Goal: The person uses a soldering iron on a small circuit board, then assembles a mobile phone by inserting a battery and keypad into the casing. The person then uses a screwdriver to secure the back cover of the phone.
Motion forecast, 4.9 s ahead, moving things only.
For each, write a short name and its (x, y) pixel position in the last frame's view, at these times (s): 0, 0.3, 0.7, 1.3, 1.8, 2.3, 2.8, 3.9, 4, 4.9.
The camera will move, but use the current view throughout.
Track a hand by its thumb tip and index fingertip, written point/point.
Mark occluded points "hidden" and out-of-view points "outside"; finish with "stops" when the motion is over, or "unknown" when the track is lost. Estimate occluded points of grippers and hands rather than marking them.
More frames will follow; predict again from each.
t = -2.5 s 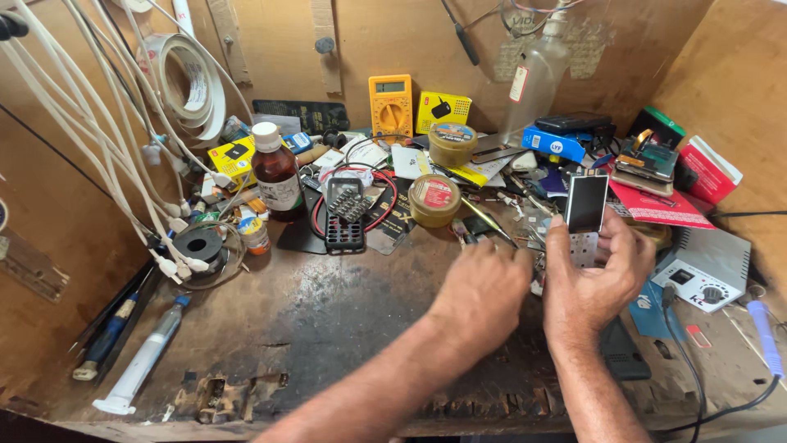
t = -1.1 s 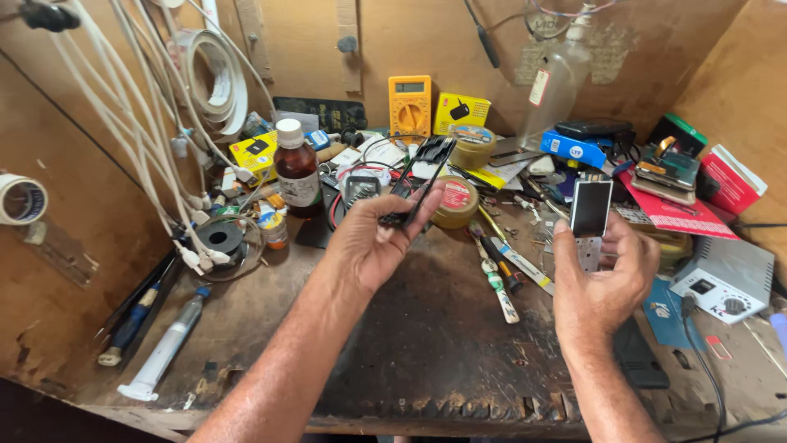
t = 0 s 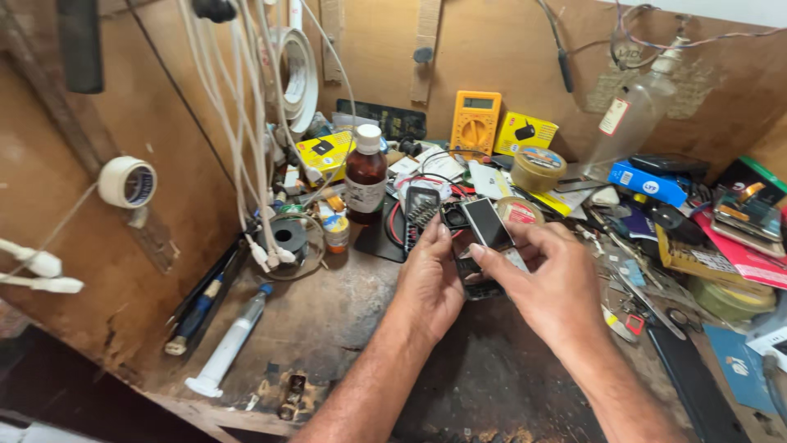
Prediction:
phone circuit board with screen: (492, 234) (470, 235) (462, 238) (459, 251) (464, 252) (467, 259) (488, 306) (495, 305) (495, 303) (490, 298)
black phone rear housing: (473, 267) (466, 269) (459, 262) (468, 276) (486, 291) (491, 302) (492, 321) (503, 322) (503, 319) (490, 313)
black phone front cover: (421, 214) (421, 214) (421, 214) (421, 214) (421, 214) (421, 214) (421, 214) (421, 214) (421, 214) (431, 197)
rubber phone keypad: (424, 210) (424, 210) (424, 210) (424, 210) (424, 210) (424, 210) (424, 210) (433, 224) (430, 221) (442, 216)
left hand: (442, 223)/(454, 204) (441, 229)/(445, 198) (437, 230)/(444, 201) (437, 222)/(444, 208) (454, 232)/(449, 215) (456, 236)/(453, 218) (419, 212)/(414, 204) (431, 253)/(428, 224) (422, 234)/(420, 211) (440, 190)/(441, 187)
right hand: (479, 256)/(508, 229) (456, 253)/(489, 230) (449, 258)/(481, 228) (481, 254)/(498, 237) (465, 289)/(490, 252) (462, 309)/(490, 257) (486, 348)/(511, 305) (490, 333)/(513, 314) (489, 331)/(515, 310) (501, 317)/(527, 299)

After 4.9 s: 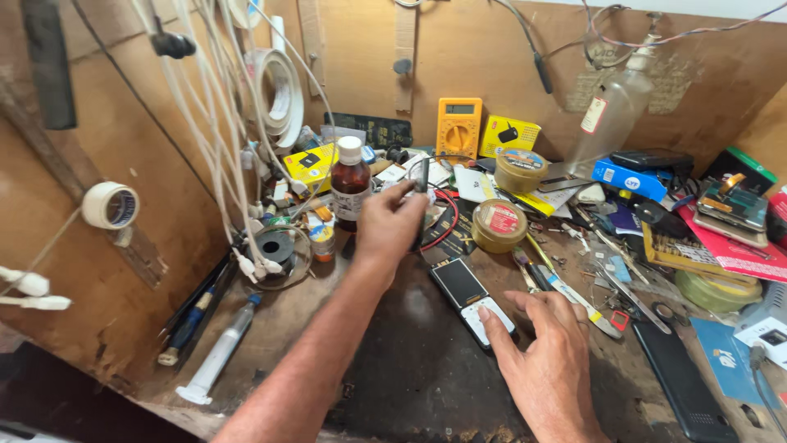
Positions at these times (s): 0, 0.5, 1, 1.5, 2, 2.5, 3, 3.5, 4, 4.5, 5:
phone circuit board with screen: (472, 299) (448, 299) stops
black phone front cover: (419, 204) (430, 222) (436, 226) (426, 233) (420, 225) (418, 222) (417, 222) (424, 211) (448, 220) stops
rubber phone keypad: (431, 221) (436, 217) (456, 237) (466, 236) (453, 244) (435, 247) (433, 247) (445, 235) (465, 246) (469, 248) (472, 249)
left hand: (427, 198)/(429, 195) (423, 215)/(442, 218) (434, 222)/(442, 226) (425, 220)/(438, 218) (406, 214)/(422, 195) (414, 217)/(425, 190) (412, 218)/(419, 191) (433, 222)/(434, 205) (446, 235)/(450, 228) (451, 237)/(452, 234) (457, 243)/(453, 241)
right hand: (488, 318)/(513, 300) (487, 282)/(498, 272) (461, 236)/(453, 222) (483, 237)/(475, 241) (480, 245)/(475, 241) (452, 243)/(455, 247) (448, 241)/(463, 242) (454, 242)/(458, 235) (486, 237)/(480, 236) (487, 242)/(488, 228) (462, 266)/(487, 240)

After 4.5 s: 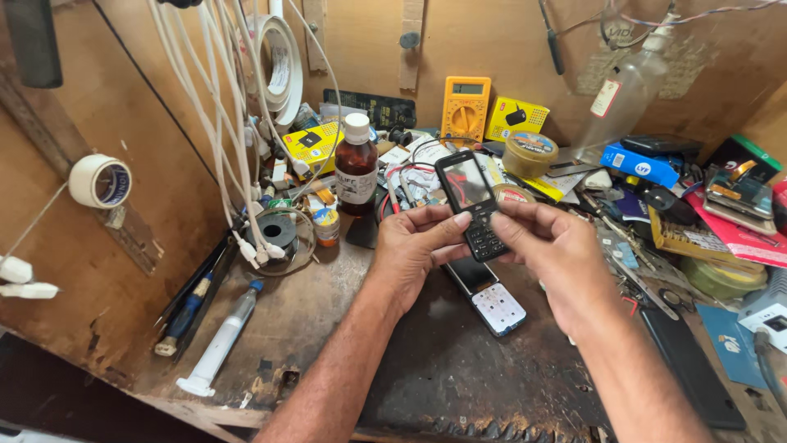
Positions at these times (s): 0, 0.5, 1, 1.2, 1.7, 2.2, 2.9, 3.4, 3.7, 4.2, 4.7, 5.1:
black phone front cover: (473, 204) (472, 206) (470, 207) (473, 208) (494, 245) (492, 258) (534, 253) (534, 253) (532, 255) (536, 253) (541, 250) (554, 250)
rubber phone keypad: (484, 231) (487, 232) (487, 232) (486, 233) (508, 269) (473, 287) (495, 296) (503, 306) (506, 307) (504, 306) (503, 308) (503, 312)
left hand: (460, 219)/(460, 216) (466, 225)/(461, 223) (463, 223)/(461, 220) (464, 223)/(462, 219) (443, 195)/(467, 244) (435, 204)/(441, 222) (498, 326)/(487, 267) (503, 338)/(492, 277) (510, 338)/(495, 273) (500, 331)/(495, 275) (492, 328)/(497, 257) (469, 319)/(515, 252)
right hand: (500, 224)/(499, 209) (471, 251)/(498, 222) (469, 254)/(497, 225) (468, 250)/(498, 217) (484, 280)/(517, 253) (486, 291)/(513, 268) (523, 284)/(553, 265) (521, 284)/(551, 264) (520, 287)/(549, 265) (525, 284)/(554, 262) (530, 283)/(560, 264) (542, 282)/(572, 260)

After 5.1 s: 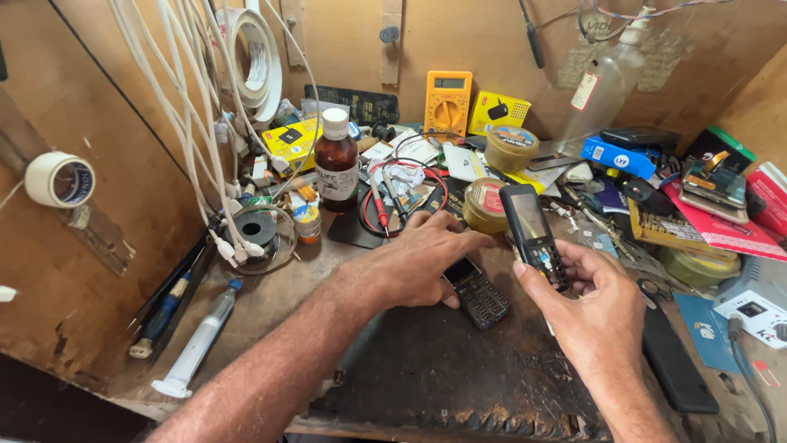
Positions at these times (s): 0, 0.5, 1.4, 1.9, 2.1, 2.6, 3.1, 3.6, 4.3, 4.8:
phone circuit board with screen: (469, 283) (445, 268) (428, 271) hidden hidden hidden hidden hidden hidden hidden
black phone rear housing: (471, 299) (447, 280) (438, 277) (438, 277) (438, 277) (446, 280) (448, 280) (454, 285) (468, 268) (461, 267)
black phone front cover: (532, 237) (498, 230) (448, 257) (442, 262) (443, 264) (448, 267) (448, 269) (454, 273) (468, 260) (465, 257)
rubber phone keypad: (483, 302) (470, 277) (471, 270) (471, 270) (471, 270) (470, 273) (468, 273) (473, 277) hidden hidden
left hand: (450, 309)/(494, 241) (438, 295)/(438, 220) (374, 189)/(384, 198) (386, 196)/(391, 205) (400, 208)/(396, 212) (430, 264)/(424, 241) (441, 288)/(440, 253) (442, 300)/(447, 261) (437, 270)/(448, 246) (438, 263)/(448, 242)
right hand: (521, 270)/(550, 248) (502, 269)/(507, 252) (462, 294)/(468, 248) (456, 297)/(457, 248) (458, 299)/(457, 251) (455, 303)/(456, 252) (465, 301)/(478, 258) (468, 309)/(481, 260) (483, 287)/(492, 257) (482, 279)/(490, 255)

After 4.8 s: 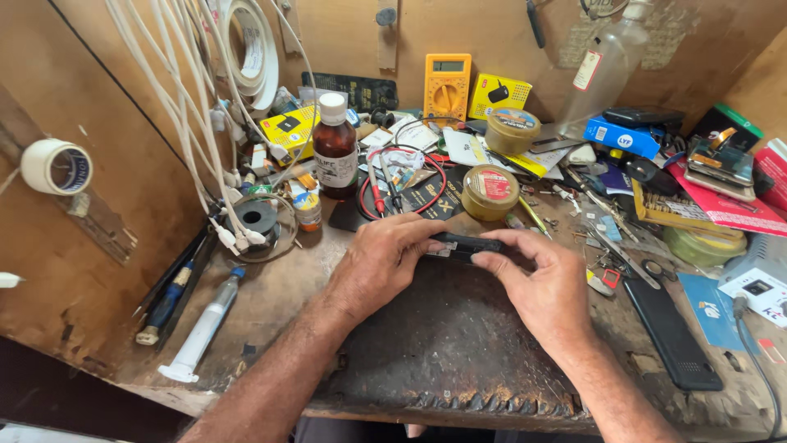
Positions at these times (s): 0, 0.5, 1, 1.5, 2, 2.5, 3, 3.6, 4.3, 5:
black phone rear housing: (457, 249) (454, 241) (453, 237) (451, 234) (450, 250) (441, 243) (411, 252) (436, 243) stops
black phone front cover: (461, 239) (454, 225) (454, 220) (454, 216) (459, 234) (458, 234) hidden hidden hidden hidden
white and green toothbrush: hidden hidden hidden hidden (564, 291) (564, 291) (543, 252) (572, 221) (561, 220) (550, 218)
left hand: (434, 245)/(444, 224) (426, 247)/(432, 222) (425, 242)/(431, 219) (419, 231)/(418, 208) (421, 217)/(424, 211) (429, 202)/(426, 201) (446, 217)/(414, 205) (448, 266)/(425, 214) (452, 262)/(433, 220) (448, 261)/(430, 223)
right hand: (479, 260)/(486, 236) (491, 253)/(493, 218) (487, 247)/(492, 213) (477, 248)/(479, 230) (463, 258)/(465, 245) (472, 246)/(468, 243) (536, 266)/(562, 264) (583, 253)/(593, 260) (523, 227)/(539, 226) (563, 223)/(574, 229)

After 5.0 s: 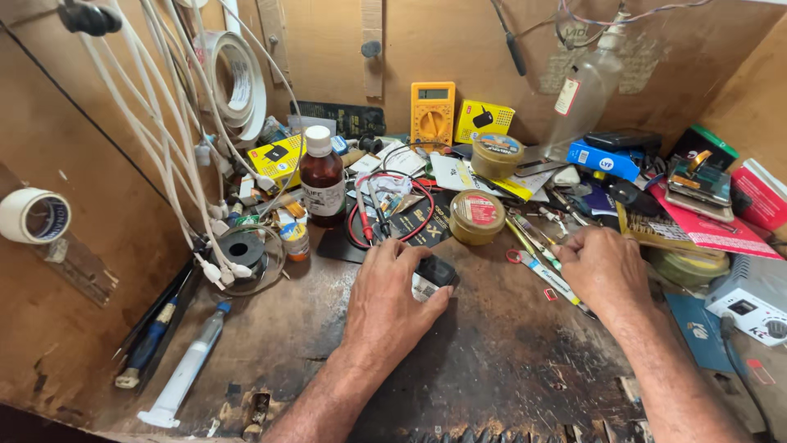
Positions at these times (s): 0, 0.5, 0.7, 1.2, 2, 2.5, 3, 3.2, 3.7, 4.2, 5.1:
black phone rear housing: (432, 278) (434, 279) (434, 281) (432, 278) (432, 279) (433, 279) (433, 279) (432, 280) (415, 279) (420, 299) (420, 303)
thin yellow screwdriver: (519, 236) (514, 228) (516, 223) (564, 201) (538, 236) (562, 222) (530, 228) (523, 229) (516, 236) (475, 227) (455, 229)
white and green toothbrush: (546, 251) (552, 258) (554, 262) (563, 273) stops
left hand: (445, 295)/(426, 256) (447, 295)/(428, 256) (448, 297)/(427, 258) (446, 295)/(428, 256) (447, 296)/(427, 256) (446, 297)/(427, 258) (447, 298)/(427, 254) (451, 299)/(419, 251) (441, 276)/(411, 244) (440, 264)/(448, 254) (444, 268)/(448, 259)
right hand: (559, 249)/(571, 255) (518, 240)/(530, 235) (528, 237)/(533, 237) (576, 217)/(572, 216) (514, 261)/(536, 258) (534, 237)/(549, 237) (511, 248)/(523, 242) (514, 244)/(527, 240) (500, 236)/(509, 243) (458, 243)/(457, 243) (435, 238)/(436, 236)

